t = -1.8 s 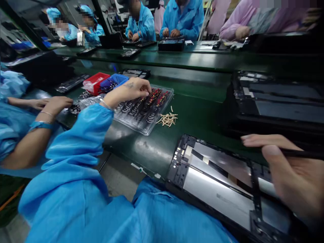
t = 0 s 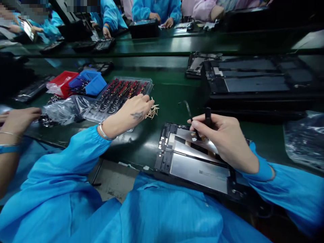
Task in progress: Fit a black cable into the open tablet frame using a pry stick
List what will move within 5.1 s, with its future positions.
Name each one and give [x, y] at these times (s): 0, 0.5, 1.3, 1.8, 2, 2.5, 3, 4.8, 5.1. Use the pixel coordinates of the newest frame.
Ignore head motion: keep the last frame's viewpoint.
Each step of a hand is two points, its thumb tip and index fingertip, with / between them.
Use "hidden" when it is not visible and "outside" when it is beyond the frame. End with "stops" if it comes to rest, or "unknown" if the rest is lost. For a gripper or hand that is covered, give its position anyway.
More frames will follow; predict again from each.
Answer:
black tweezer-style pry tool: [208, 120] [219, 112] [238, 111] [237, 120] [237, 123] [235, 133] [230, 124] [239, 135] [248, 133]
thin black flex cable: [188, 110] [198, 108] [212, 109] [204, 124] [201, 129] [194, 142] [201, 127] [209, 124] [213, 123]
open black tablet frame: [201, 63] [201, 63] [201, 63] [201, 63] [201, 63] [201, 63] [201, 63] [285, 54] [267, 73]
left hand: [149, 107]/[154, 106] [202, 119]/[188, 127] [205, 107]/[204, 108] [128, 159]/[132, 158] [126, 166]/[131, 165] [162, 157]/[163, 149] [203, 117]/[196, 123] [255, 20]/[256, 26] unknown
right hand: [191, 122]/[191, 126] [198, 115]/[196, 109] [211, 111]/[210, 117] unknown

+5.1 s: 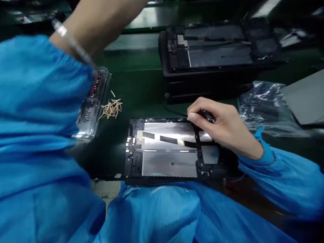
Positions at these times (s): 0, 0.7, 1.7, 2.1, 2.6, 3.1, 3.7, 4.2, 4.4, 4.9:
black tweezer-style pry tool: [207, 116] [205, 123] [203, 122] [202, 121] [201, 123] [200, 124] [195, 145] [186, 180] [210, 170] outside
thin black flex cable: [175, 112] [179, 126] [181, 125] [181, 125] [181, 125] [181, 125] [191, 126] [186, 122] [190, 115] hidden
open black tablet frame: [172, 150] [172, 150] [172, 150] [172, 150] [172, 150] [172, 150] [169, 150] [170, 145] [179, 142] [323, 90]
right hand: [189, 115]/[192, 121] [193, 125]/[195, 129] [192, 124]/[197, 129] [193, 122]/[198, 128] [194, 124]/[199, 129] [194, 125]/[197, 129] [206, 210]/[161, 185] [171, 190]/[161, 177] [192, 172]/[178, 170] [294, 145]/[321, 121]

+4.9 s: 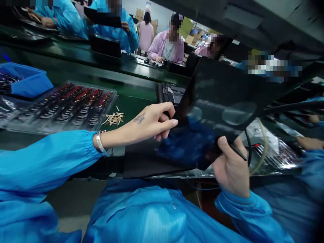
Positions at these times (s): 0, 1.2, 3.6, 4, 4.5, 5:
black tweezer-style pry tool: [236, 151] [202, 145] [272, 165] [241, 152] hidden hidden
open black tablet frame: [215, 115] [160, 140] hidden hidden hidden hidden
clear plastic parts bag: [214, 133] [214, 133] [214, 133] [214, 130] [216, 131] [213, 126]
left hand: [181, 123]/[171, 122] [162, 120]/[159, 111] [219, 144]/[218, 142] [211, 141]/[211, 141] [214, 140]/[213, 140] [216, 139]/[216, 140]
right hand: [217, 138]/[221, 128] [181, 156]/[173, 147] [256, 157]/[260, 152] [234, 148]/[231, 146] [220, 151]/[213, 144] [219, 146]/[212, 139]

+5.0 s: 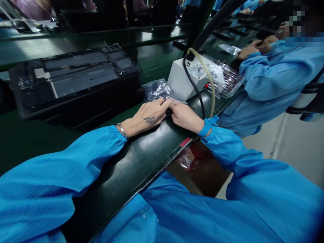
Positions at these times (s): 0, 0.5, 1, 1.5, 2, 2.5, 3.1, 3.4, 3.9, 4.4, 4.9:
black tweezer-style pry tool: hidden hidden hidden hidden hidden hidden [196, 109] [210, 111] [195, 115] [190, 113] [192, 112]
bunch of small black parts: hidden hidden hidden hidden [166, 109] [171, 109] [173, 110] stops
left hand: [164, 110]/[167, 109] [152, 107]/[159, 89] [154, 108]/[160, 94] [164, 117]/[172, 109] [159, 106]/[163, 103] [162, 111]/[170, 109] [164, 112]/[171, 109] [165, 114]/[171, 110] [167, 115]/[171, 112] stops
right hand: [173, 112]/[165, 108] [169, 106]/[160, 97] [173, 115]/[159, 109] [178, 121]/[164, 113] [182, 121]/[167, 112] [184, 114]/[173, 106] [186, 101]/[178, 101] [206, 103]/[186, 115] [186, 116]/[183, 111] [182, 114]/[179, 112] [183, 114]/[180, 112]

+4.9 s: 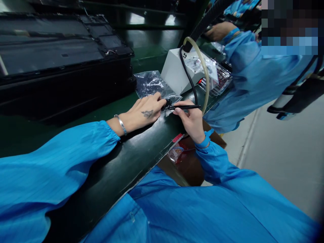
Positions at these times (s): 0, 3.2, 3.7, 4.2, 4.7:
black tweezer-style pry tool: [185, 107] hidden [47, 125] [49, 126] [50, 126]
open black tablet frame: [53, 44] [59, 195] [84, 187] [83, 190] [74, 196]
left hand: [160, 109]/[163, 107] outside/[13, 148] [43, 161]/[64, 148] stops

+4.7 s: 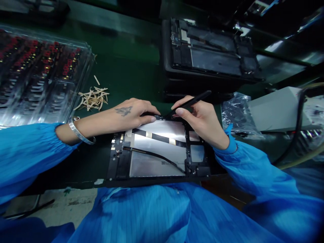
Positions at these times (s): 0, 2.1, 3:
black tweezer-style pry tool: [189, 103] [174, 112] [162, 117]
open black tablet frame: [159, 151] [165, 161] [165, 161]
left hand: [155, 118]/[160, 115] [6, 46]/[26, 48] [134, 124]/[132, 121]
right hand: [175, 109]/[172, 110] [150, 110]/[145, 118] [138, 122]/[135, 123]

